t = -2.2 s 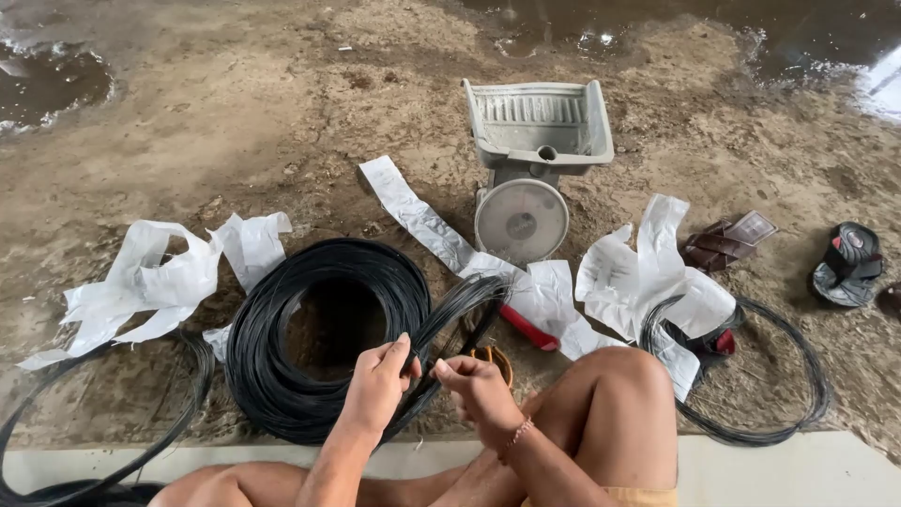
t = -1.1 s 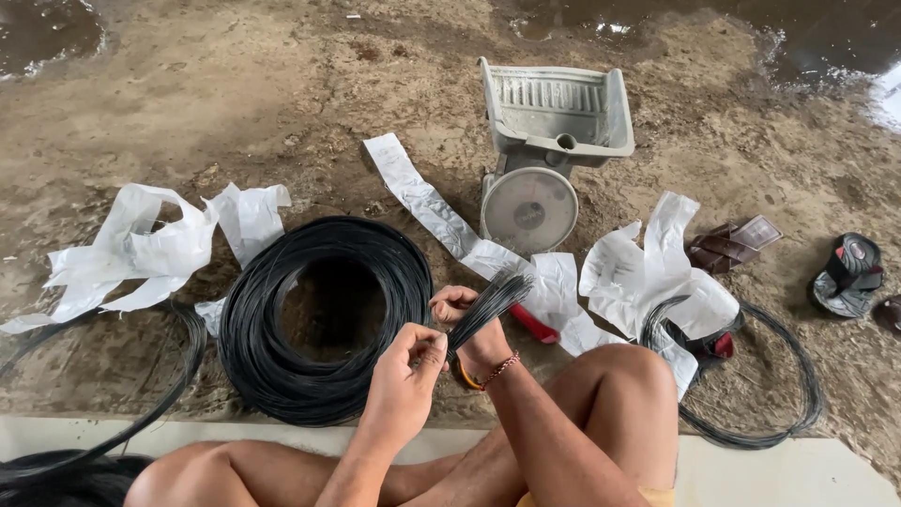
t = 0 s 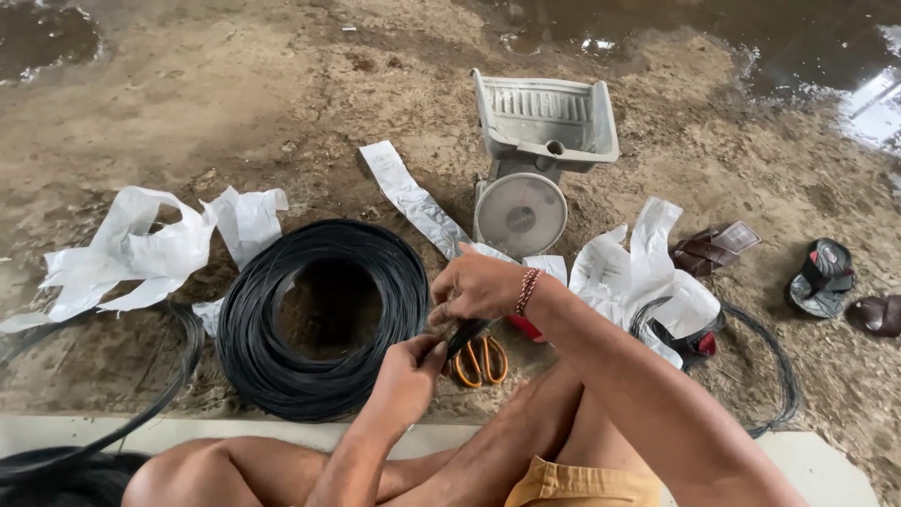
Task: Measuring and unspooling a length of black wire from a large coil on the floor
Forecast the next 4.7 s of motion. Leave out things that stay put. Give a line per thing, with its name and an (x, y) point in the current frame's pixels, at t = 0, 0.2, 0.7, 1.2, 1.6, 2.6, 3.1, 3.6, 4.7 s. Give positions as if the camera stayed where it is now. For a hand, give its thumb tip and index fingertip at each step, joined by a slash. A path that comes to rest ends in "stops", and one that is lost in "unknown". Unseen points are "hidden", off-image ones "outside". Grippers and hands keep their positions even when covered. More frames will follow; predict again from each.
small coil of black wire: (462, 335) (453, 340) (463, 335) (444, 301) (454, 303) (450, 299) (467, 314) (454, 303) (439, 314)
left hand: (443, 346)/(445, 371) (438, 351)/(437, 372) (439, 353)/(433, 382) (406, 323)/(409, 347) (417, 332)/(422, 357) (415, 331)/(414, 351) (426, 340)/(426, 365) (421, 329)/(434, 333) (416, 327)/(432, 322)
right hand: (428, 320)/(457, 317) (423, 319)/(449, 309) (433, 312)/(453, 309) (431, 338)/(441, 357) (407, 304)/(425, 311) (428, 341)/(447, 359) (430, 334)/(429, 334) (457, 317)/(461, 327) (449, 288)/(456, 285)

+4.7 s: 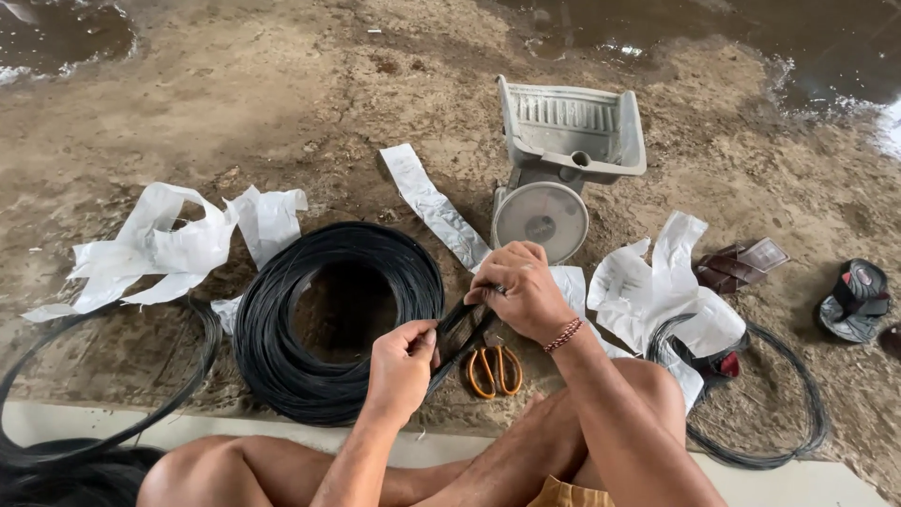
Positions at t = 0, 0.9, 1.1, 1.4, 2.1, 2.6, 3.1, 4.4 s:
small coil of black wire: (456, 324) (467, 299) (462, 309) (474, 311) (453, 350) (446, 310) (449, 311) (453, 354)
left hand: (433, 336)/(449, 331) (431, 327)/(444, 339) (429, 329)/(436, 354) (436, 341)/(437, 365) (444, 337)/(457, 340) (419, 322)/(431, 334) (425, 323)/(434, 338) (437, 323)/(446, 326)
right hand: (468, 298)/(474, 295) (455, 320)/(453, 332) (473, 334)/(479, 348) (435, 331)/(443, 325) (421, 294)/(431, 288) (457, 335)/(456, 345) (454, 334)/(462, 345) (426, 291)/(438, 298)

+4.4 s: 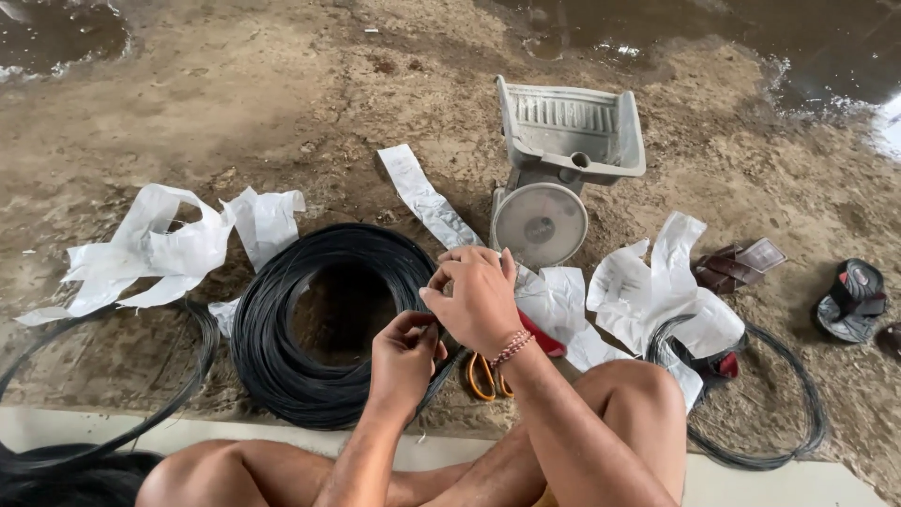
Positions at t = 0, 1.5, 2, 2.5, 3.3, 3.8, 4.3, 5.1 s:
small coil of black wire: (450, 355) (432, 306) (406, 284) (449, 320) (464, 380) (467, 392) (470, 402) (452, 324)
left hand: (435, 324)/(443, 327) (385, 328)/(386, 347) (259, 357)/(276, 355) (435, 365)/(418, 363) (458, 393)/(439, 393) unknown
right hand: (423, 292)/(435, 299) (456, 320)/(455, 313) (515, 270)/(518, 279) (499, 322)/(521, 318) (463, 381)/(479, 371) (505, 262)/(502, 259) (526, 304)/(521, 308) (595, 281)/(606, 262)

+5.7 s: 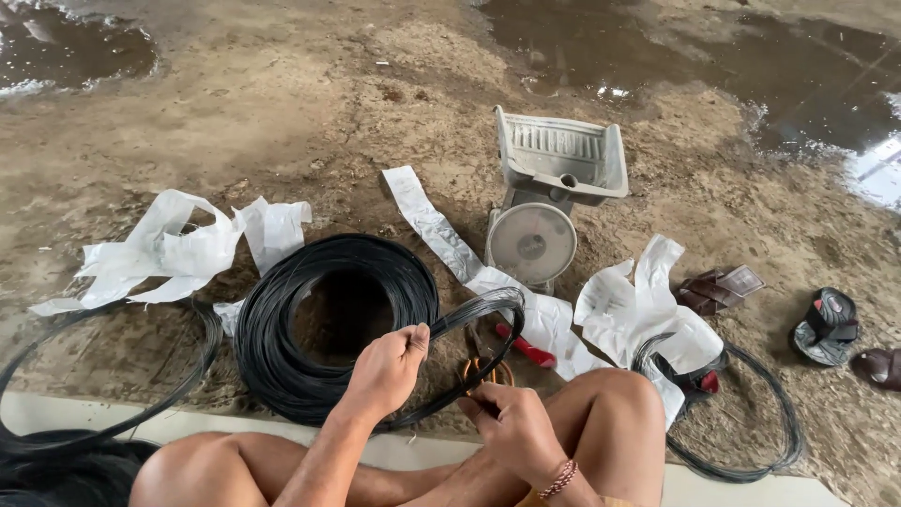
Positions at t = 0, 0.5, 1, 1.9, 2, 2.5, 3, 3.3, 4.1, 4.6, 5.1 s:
small coil of black wire: (448, 338) (446, 340) (450, 336) (449, 327) (445, 325) (459, 343) (449, 332) (449, 332) (480, 360) (463, 366) (480, 347)
left hand: (427, 327)/(416, 367) (422, 320)/(408, 364) (423, 321)/(420, 368) (418, 336)/(414, 356) (418, 334)/(410, 356) (445, 338)/(433, 362) (429, 331)/(413, 346) (436, 332)/(433, 349) (470, 335)/(464, 343) (464, 340)/(463, 369) (481, 337)/(477, 334)
right hand: (460, 402)/(478, 420) (458, 423)/(467, 440) (439, 360)/(425, 357) (423, 313)/(411, 320) (437, 347)/(447, 374) (420, 305)/(466, 288) (445, 369)/(461, 384) (421, 328)/(426, 329) (434, 315)/(437, 286) (474, 264)/(471, 279) (489, 251)/(484, 269)

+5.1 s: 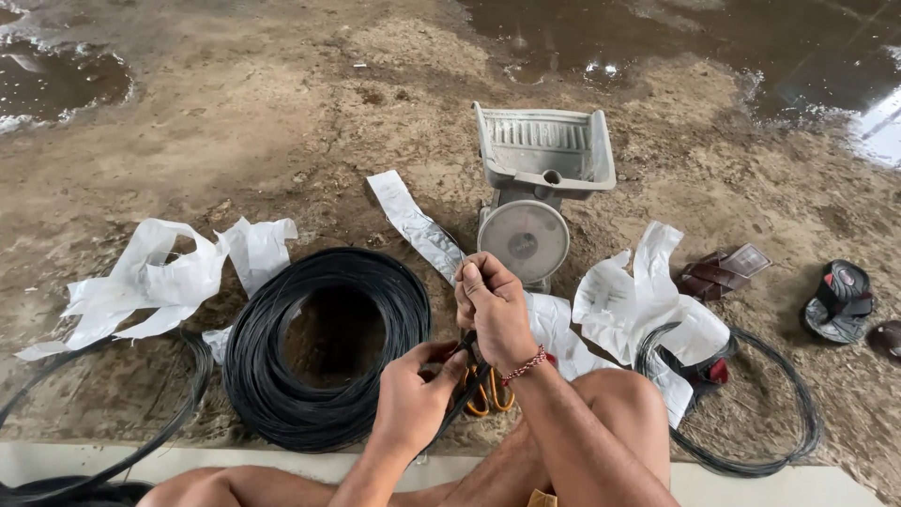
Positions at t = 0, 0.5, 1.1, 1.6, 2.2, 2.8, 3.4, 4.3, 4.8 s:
small coil of black wire: (465, 366) (441, 320) (473, 350) (453, 338) (475, 350) (456, 336) (459, 342) (461, 339) (464, 350)
left hand: (465, 355)/(463, 351) (410, 336)/(417, 347) (438, 375)/(441, 390) (431, 362)/(434, 371) (443, 379)/(442, 389) (429, 358)/(438, 349) (423, 369)/(422, 379) (433, 380)/(431, 352) (424, 376)/(421, 381)
right hand: (467, 264)/(462, 283) (451, 379)/(434, 387) (402, 292)/(411, 290) (445, 360)/(436, 331) (446, 311)/(443, 324) (425, 415)/(454, 423) (438, 372)/(452, 370) (448, 369)/(447, 374) (418, 348)/(420, 355)

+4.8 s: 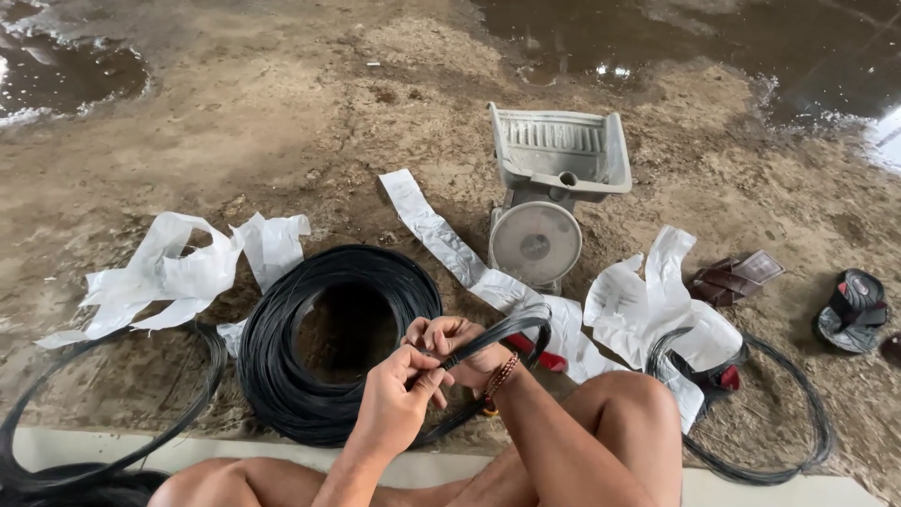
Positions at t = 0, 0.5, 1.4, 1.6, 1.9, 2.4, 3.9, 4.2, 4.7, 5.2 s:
small coil of black wire: (479, 345) (468, 328) (471, 333) (470, 333) (456, 330) (415, 329) (464, 309) (485, 290) (479, 304) (469, 326)
left hand: (439, 369)/(436, 375) (437, 365)/(444, 341) (446, 366)/(442, 354) (439, 368)/(438, 353) (419, 366)/(415, 343) (344, 372)/(346, 360) (419, 294)/(417, 293) (460, 261)/(459, 267) (479, 278)/(472, 298) (481, 308)/(473, 320)
right hand: (433, 342)/(435, 349) (438, 364)/(457, 329) (454, 357)/(452, 357) (448, 360)/(439, 349) (427, 359)/(428, 366) (524, 303)/(489, 331) (491, 280)/(483, 287) (497, 219)/(504, 243) (506, 239)/(510, 249) (503, 302)/(480, 287)

